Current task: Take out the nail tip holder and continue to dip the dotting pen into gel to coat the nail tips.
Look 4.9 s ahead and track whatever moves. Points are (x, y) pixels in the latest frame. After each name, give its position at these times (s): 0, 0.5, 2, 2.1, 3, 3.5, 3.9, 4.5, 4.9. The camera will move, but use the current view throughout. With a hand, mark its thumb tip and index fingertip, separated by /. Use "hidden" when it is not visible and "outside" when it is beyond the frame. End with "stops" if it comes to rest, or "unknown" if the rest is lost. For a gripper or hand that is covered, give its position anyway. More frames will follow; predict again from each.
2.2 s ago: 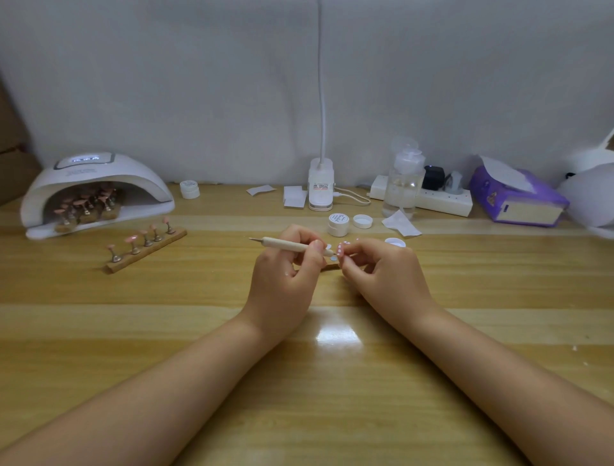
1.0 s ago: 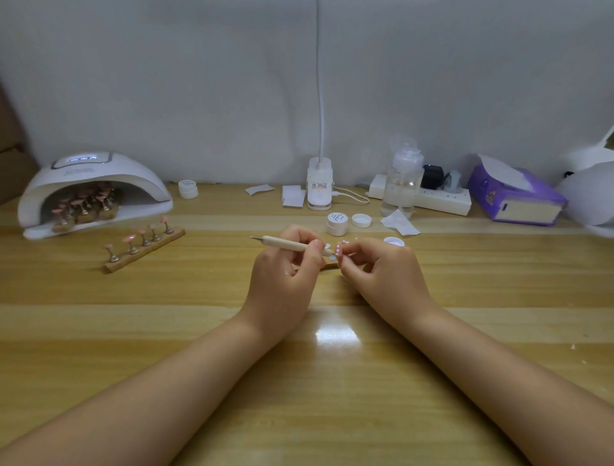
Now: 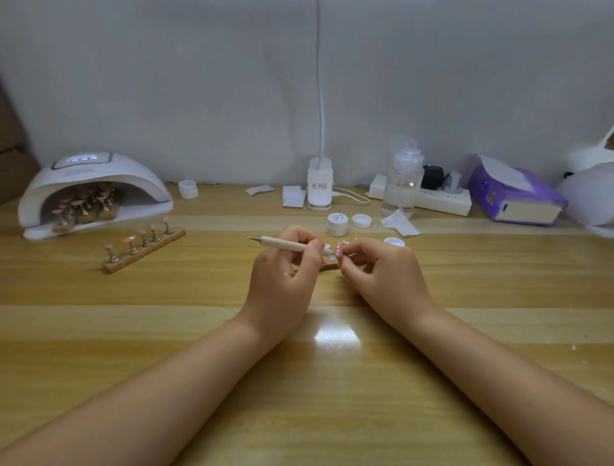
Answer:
white dotting pen: (290, 245) (290, 246) (290, 246) (290, 245) (290, 247) (278, 240) (280, 242) stops
left hand: (317, 239)/(322, 249) (317, 240)/(322, 248) (317, 239)/(323, 247) (316, 239)/(322, 246) (315, 239)/(322, 247) (301, 231)/(310, 238) (305, 233)/(313, 239) stops
right hand: (342, 257)/(336, 255) (341, 257)/(337, 255) (341, 257)/(337, 255) (341, 258)/(335, 255) (340, 258)/(336, 255) (336, 260)/(325, 257) (337, 256)/(330, 255) (336, 263)/(334, 268) (337, 259)/(333, 260)

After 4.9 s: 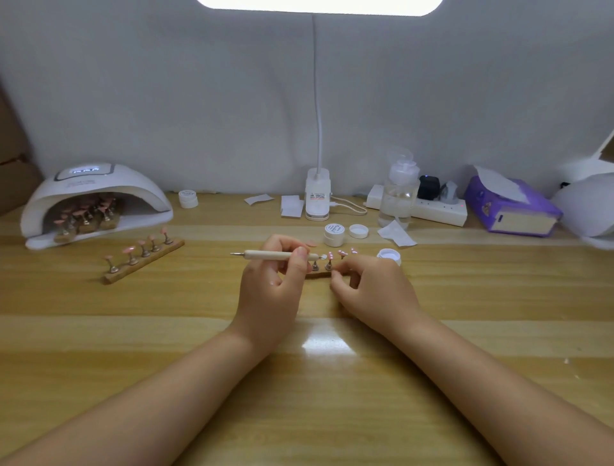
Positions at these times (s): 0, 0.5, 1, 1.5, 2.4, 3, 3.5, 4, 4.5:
white dotting pen: (278, 255) (279, 255) (279, 257) (290, 262) (279, 255) (277, 247) (270, 244) (270, 252) (259, 247)
small open white gel jar: (389, 257) (387, 260) (355, 257) (335, 277) (337, 275) (336, 274) (337, 273) (338, 270) (370, 242)
left hand: (302, 245)/(309, 253) (303, 246)/(311, 253) (306, 247)/(313, 252) (315, 258)/(320, 268) (305, 245)/(312, 255) (300, 235)/(311, 255) (290, 233)/(304, 252) (298, 246)/(304, 247) (281, 235)/(292, 238)
right hand: (333, 271)/(329, 271) (380, 265)/(402, 252) (345, 271)/(359, 257) (332, 293)/(347, 279) (330, 291)/(347, 276) (329, 291)/(348, 276) (327, 286)/(349, 274) (327, 286)/(347, 272) (358, 251)/(375, 247)

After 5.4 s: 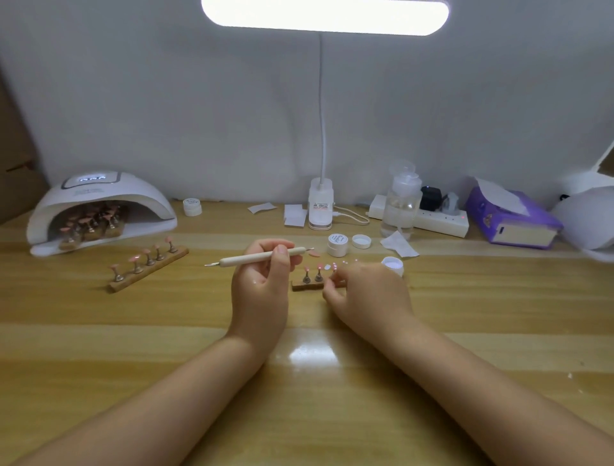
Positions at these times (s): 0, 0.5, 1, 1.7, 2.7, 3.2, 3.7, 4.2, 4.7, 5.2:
white dotting pen: (261, 257) (263, 257) (263, 257) (262, 257) (293, 275) stops
pink nail tip on metal stand: (319, 273) (318, 271) (313, 281) (315, 286) (347, 277) (346, 279) (343, 280) stops
wooden nail tip holder bar: (319, 284) (319, 284) (302, 298) (336, 290) stops
left hand: (282, 245)/(291, 247) (281, 245)/(294, 250) (284, 245)/(294, 249) (284, 244)/(294, 251) (318, 265)/(334, 265) (320, 265)/(336, 266) stops
right hand: (325, 272)/(330, 279) (311, 271)/(318, 276) (310, 279)/(307, 280) (318, 292)/(318, 290) (349, 281)/(343, 281) stops

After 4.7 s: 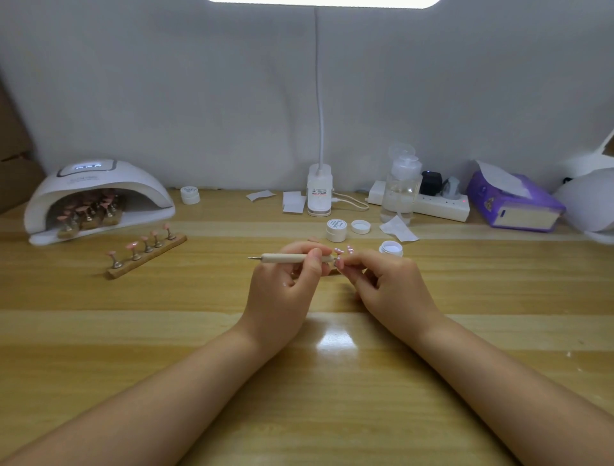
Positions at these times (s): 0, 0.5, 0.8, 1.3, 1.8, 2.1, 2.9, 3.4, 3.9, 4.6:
left hand: (318, 248)/(334, 251) (317, 249)/(334, 252) (314, 245)/(331, 245) (309, 241)/(326, 241) (320, 248)/(336, 253) (320, 247)/(338, 254) (319, 249)/(337, 254) (317, 243)/(333, 248) (318, 243)/(331, 244) (318, 249)/(336, 255)

